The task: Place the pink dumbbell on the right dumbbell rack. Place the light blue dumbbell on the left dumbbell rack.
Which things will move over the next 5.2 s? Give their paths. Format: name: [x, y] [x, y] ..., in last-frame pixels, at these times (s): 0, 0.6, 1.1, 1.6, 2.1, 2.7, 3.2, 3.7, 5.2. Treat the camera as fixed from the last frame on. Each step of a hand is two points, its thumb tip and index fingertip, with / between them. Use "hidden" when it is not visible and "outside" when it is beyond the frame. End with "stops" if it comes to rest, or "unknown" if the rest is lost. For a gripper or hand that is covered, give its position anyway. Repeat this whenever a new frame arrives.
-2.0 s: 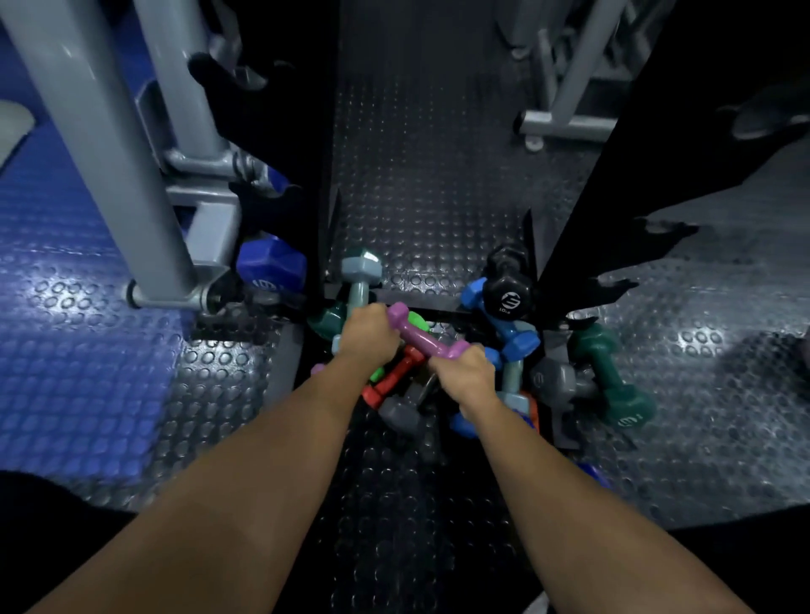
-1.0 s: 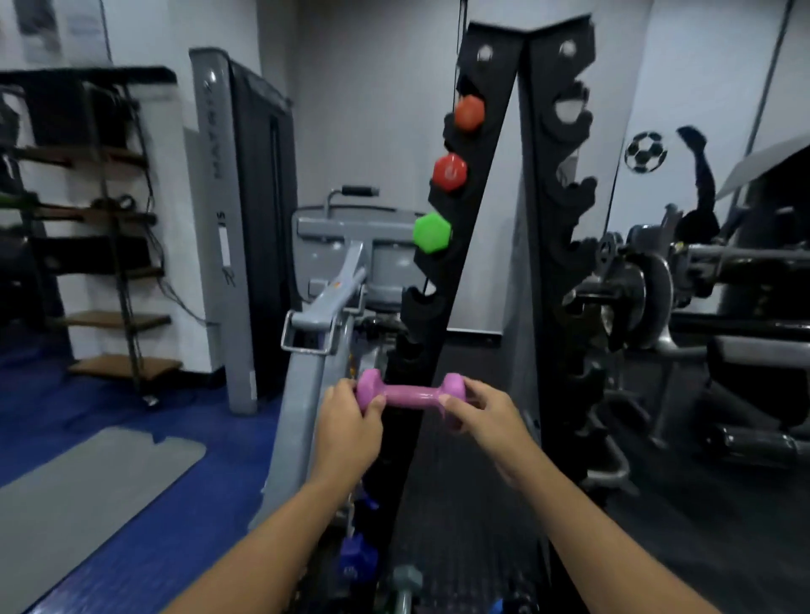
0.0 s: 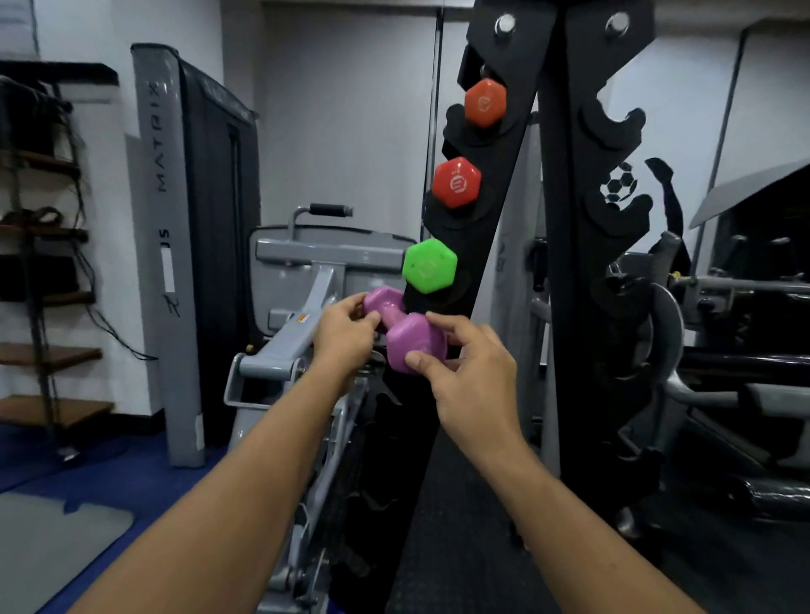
left hand: [376, 318]/[373, 296] [404, 347]/[395, 305] [366, 354]/[362, 334] [405, 478]/[388, 425] outside outside outside outside outside
right hand: [410, 353]/[426, 311] [406, 354]/[413, 310] [411, 382]/[421, 312] [452, 471]/[460, 432] outside outside outside outside outside

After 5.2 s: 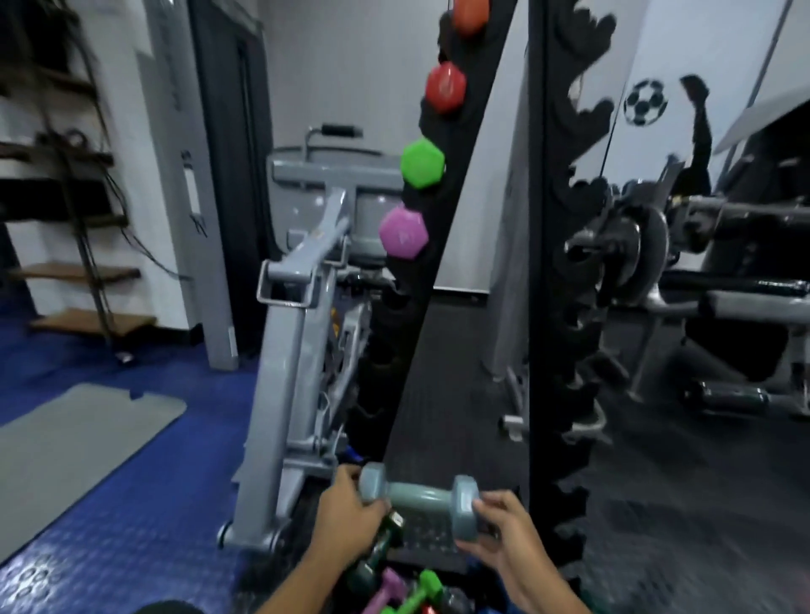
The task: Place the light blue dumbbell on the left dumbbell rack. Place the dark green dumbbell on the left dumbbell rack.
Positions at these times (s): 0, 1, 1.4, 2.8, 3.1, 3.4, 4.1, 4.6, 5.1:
light blue dumbbell: [419, 498] [354, 332] [371, 335] [381, 363] stops
dark green dumbbell: [376, 555] [376, 555] [376, 555] [376, 555] [376, 555] [376, 555] [375, 542] [381, 543] [410, 549]
left hand: [388, 504]/[367, 482] [335, 321]/[334, 297] [366, 321]/[365, 301] [356, 465]/[342, 437] [372, 561]/[354, 534] [388, 597]/[374, 583] [377, 550]/[359, 592] [358, 555]/[357, 578] [392, 562]/[385, 579]
right hand: [471, 513]/[475, 508] [363, 375]/[370, 340] [366, 366]/[367, 336] [405, 466]/[414, 417] [428, 544]/[440, 502] [430, 570]/[441, 533] [387, 535]/[400, 528] [380, 523]/[392, 513] [420, 526]/[431, 514]

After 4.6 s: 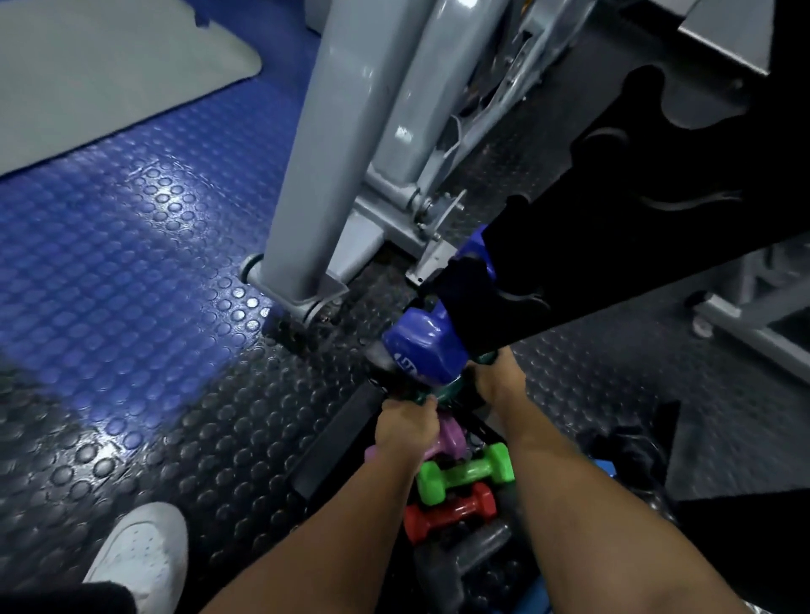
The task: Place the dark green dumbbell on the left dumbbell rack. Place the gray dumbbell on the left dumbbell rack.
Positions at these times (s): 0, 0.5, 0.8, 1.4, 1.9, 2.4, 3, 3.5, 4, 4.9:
dark green dumbbell: [453, 384] [500, 440] [522, 466] [450, 295] [500, 210] [483, 284] [487, 288] [495, 298] stops
left hand: [418, 390]/[406, 406] [471, 459]/[449, 467] [499, 519]/[453, 503] [434, 212]/[412, 185] [544, 95]/[537, 77] [550, 163]/[554, 165] [523, 177]/[540, 156] [487, 508]/[467, 325] outside/[500, 567] outside/[434, 521]
right hand: [464, 362]/[485, 354] [540, 432]/[568, 422] [584, 502]/[629, 485] [537, 495]/[605, 380] [479, 304]/[569, 269] [499, 329]/[526, 267] [500, 342]/[527, 249] outside/[678, 574] outside [549, 569]/[562, 558]

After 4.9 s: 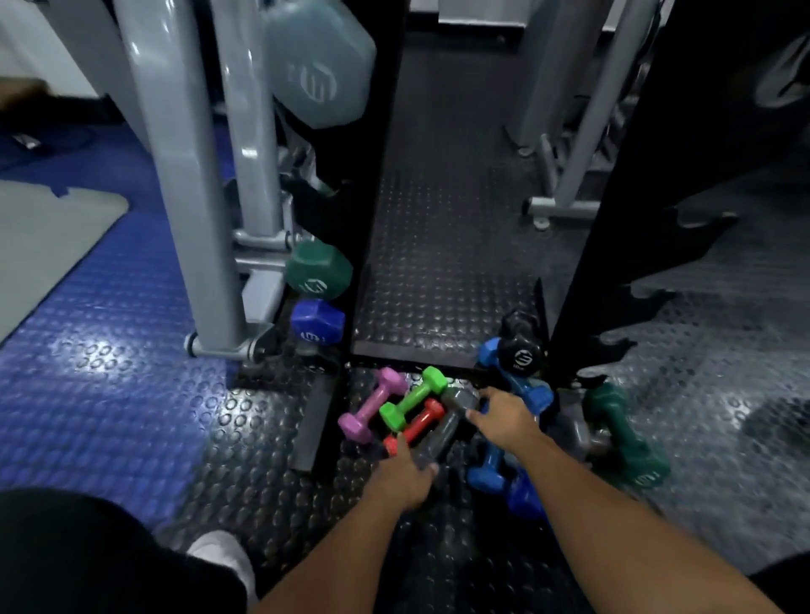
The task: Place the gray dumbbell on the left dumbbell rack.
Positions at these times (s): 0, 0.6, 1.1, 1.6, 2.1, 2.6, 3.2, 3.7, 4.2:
gray dumbbell: [439, 436] [439, 434] [443, 405] [363, 340] [236, 224] [277, 146] [327, 195] [313, 195] [315, 193]
left hand: [434, 463]/[395, 431] [446, 459]/[425, 454] [436, 430]/[416, 406] [301, 374]/[288, 332] [170, 205]/[172, 178] [252, 101]/[254, 62] [322, 127]/[329, 91] [280, 147]/[299, 116] [335, 371]/[333, 319]
right hand: [467, 412]/[480, 405] [441, 414]/[452, 391] [452, 384]/[472, 367] [443, 344]/[430, 310] [307, 276]/[307, 198] [286, 218]/[275, 159] [303, 204]/[295, 144] [306, 199]/[295, 134] [466, 368]/[470, 335]

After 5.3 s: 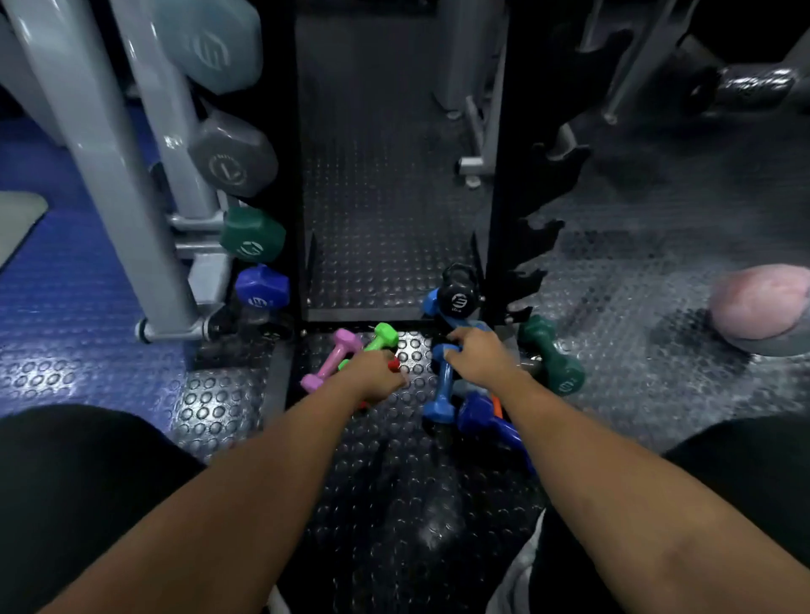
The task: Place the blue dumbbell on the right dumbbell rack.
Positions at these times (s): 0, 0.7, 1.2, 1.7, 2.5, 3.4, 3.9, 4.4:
blue dumbbell: [443, 385] [442, 387] [408, 367] [377, 301] outside outside outside outside
left hand: [405, 377]/[391, 364] [445, 392]/[438, 400] [393, 380]/[387, 369] [340, 317]/[331, 281] outside outside outside outside
right hand: [447, 353]/[449, 341] [444, 365]/[442, 342] [426, 354]/[437, 347] [401, 297]/[427, 290] outside outside outside outside

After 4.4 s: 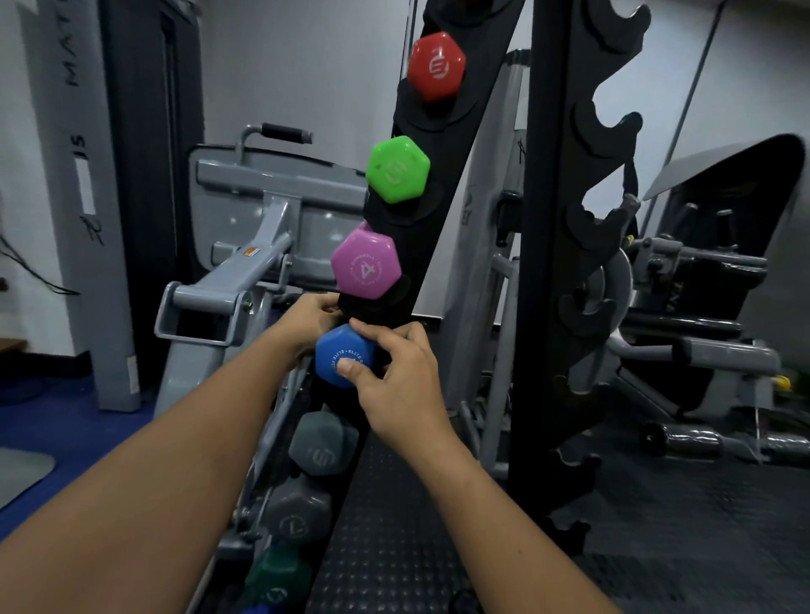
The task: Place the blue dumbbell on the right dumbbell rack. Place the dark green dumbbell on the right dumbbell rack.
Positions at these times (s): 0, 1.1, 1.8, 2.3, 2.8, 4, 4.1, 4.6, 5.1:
left hand: [342, 327]/[357, 326] [325, 420]/[313, 355] [506, 514]/[463, 421] outside outside outside outside outside outside
right hand: [342, 358]/[353, 316] [372, 398]/[386, 330] [514, 496]/[523, 437] outside outside outside outside outside outside

